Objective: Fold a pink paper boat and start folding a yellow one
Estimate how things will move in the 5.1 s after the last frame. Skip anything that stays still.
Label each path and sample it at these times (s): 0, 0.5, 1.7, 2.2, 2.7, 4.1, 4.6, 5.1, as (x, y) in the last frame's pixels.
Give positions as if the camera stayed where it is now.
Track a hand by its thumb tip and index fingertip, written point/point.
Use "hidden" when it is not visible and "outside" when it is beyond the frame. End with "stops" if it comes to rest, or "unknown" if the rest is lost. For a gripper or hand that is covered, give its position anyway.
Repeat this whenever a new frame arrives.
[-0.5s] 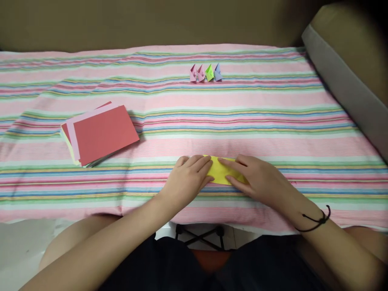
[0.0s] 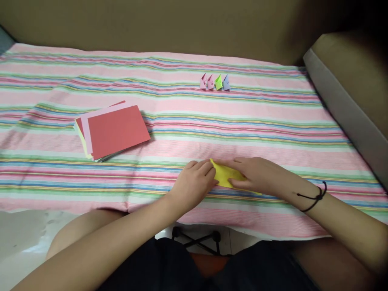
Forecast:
yellow folded paper: (226, 175) (224, 175) (228, 185) (228, 184) (226, 185) (222, 183) stops
left hand: (216, 181)/(213, 175) (203, 167)/(214, 168) (239, 207)/(236, 209) (232, 192)/(224, 200) (231, 189)/(223, 197) (228, 198)/(237, 189) (227, 199)/(237, 186) (231, 199)/(236, 187)
right hand: (233, 179)/(216, 161) (230, 177)/(217, 158) (257, 205)/(250, 200) (250, 192)/(248, 194) (250, 191)/(247, 192) (247, 190)/(246, 195) stops

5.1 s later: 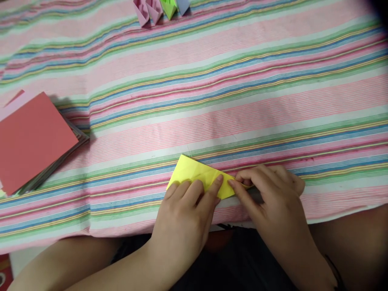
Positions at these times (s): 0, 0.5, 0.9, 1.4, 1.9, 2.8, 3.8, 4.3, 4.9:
left hand: (214, 199)/(221, 178) (215, 197)/(221, 176) (215, 197)/(221, 175) (214, 198)/(220, 174) (216, 197)/(220, 174) (217, 197)/(220, 175) (205, 194)/(220, 175) stops
right hand: (234, 181)/(237, 188) (245, 189)/(245, 178) (233, 205)/(226, 192) (230, 208)/(223, 196) (236, 199)/(230, 190) (242, 197)/(237, 191) (245, 190)/(245, 173) (222, 192)/(243, 162) (213, 199)/(246, 162)

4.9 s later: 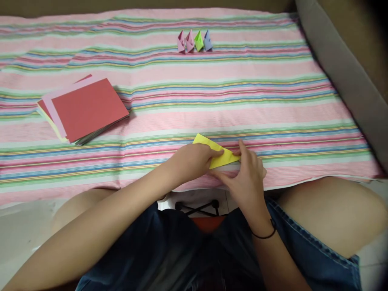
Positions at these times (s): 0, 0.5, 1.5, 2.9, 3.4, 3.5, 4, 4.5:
yellow folded paper: (214, 152) (214, 151) (215, 150) (207, 143) (207, 140) (206, 139) (213, 154) (230, 183)
left hand: (212, 159)/(224, 153) (214, 159)/(222, 153) (211, 162)/(222, 150) (210, 160)/(213, 157) (220, 165)/(225, 157) (217, 160)/(224, 156) (211, 147)/(205, 144) (219, 151)/(215, 152)
right hand: (216, 164)/(240, 140) (222, 162)/(236, 143) (228, 177)/(223, 165) unknown

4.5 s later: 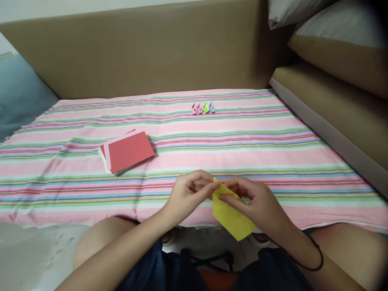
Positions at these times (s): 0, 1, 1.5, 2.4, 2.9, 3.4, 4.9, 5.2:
yellow folded paper: (231, 213) (221, 181) (222, 181) (220, 182) stops
left hand: (220, 185)/(218, 186) (204, 185)/(215, 189) (212, 187)/(220, 182) (216, 190)/(217, 188) (213, 191)/(220, 190) (213, 193)/(218, 191) (208, 190)/(218, 182) (205, 193)/(218, 183)

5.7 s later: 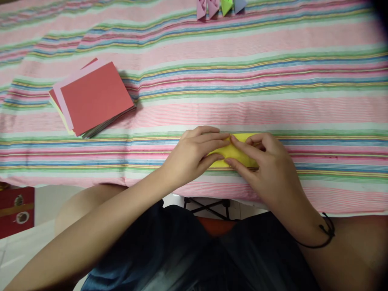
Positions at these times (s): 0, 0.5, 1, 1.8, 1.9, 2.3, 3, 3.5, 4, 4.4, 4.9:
left hand: (225, 156)/(233, 145) (222, 158)/(235, 142) (223, 160)/(234, 142) (219, 150)/(225, 139) (222, 152)/(226, 138) (226, 162)/(229, 139) (228, 165)/(229, 139) (229, 165)/(228, 141) (220, 151)/(224, 144) stops
right hand: (229, 157)/(230, 137) (236, 153)/(229, 136) (228, 157)/(228, 137) (228, 156)/(229, 136) (229, 156)/(229, 136) (232, 153)/(229, 135) (228, 155)/(229, 136) stops

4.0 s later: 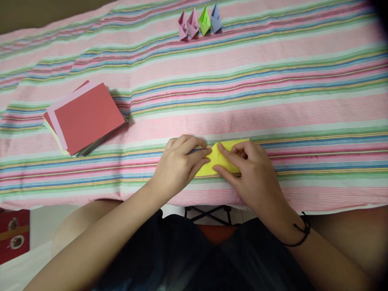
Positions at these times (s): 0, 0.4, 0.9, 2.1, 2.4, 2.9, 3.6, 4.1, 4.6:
left hand: (211, 161)/(214, 153) (211, 159)/(214, 151) (211, 160)/(213, 150) (209, 158)/(217, 144) (209, 158)/(217, 145) (209, 160)/(207, 158) (209, 159)/(216, 147) (206, 161)/(211, 150) (200, 154)/(214, 154)

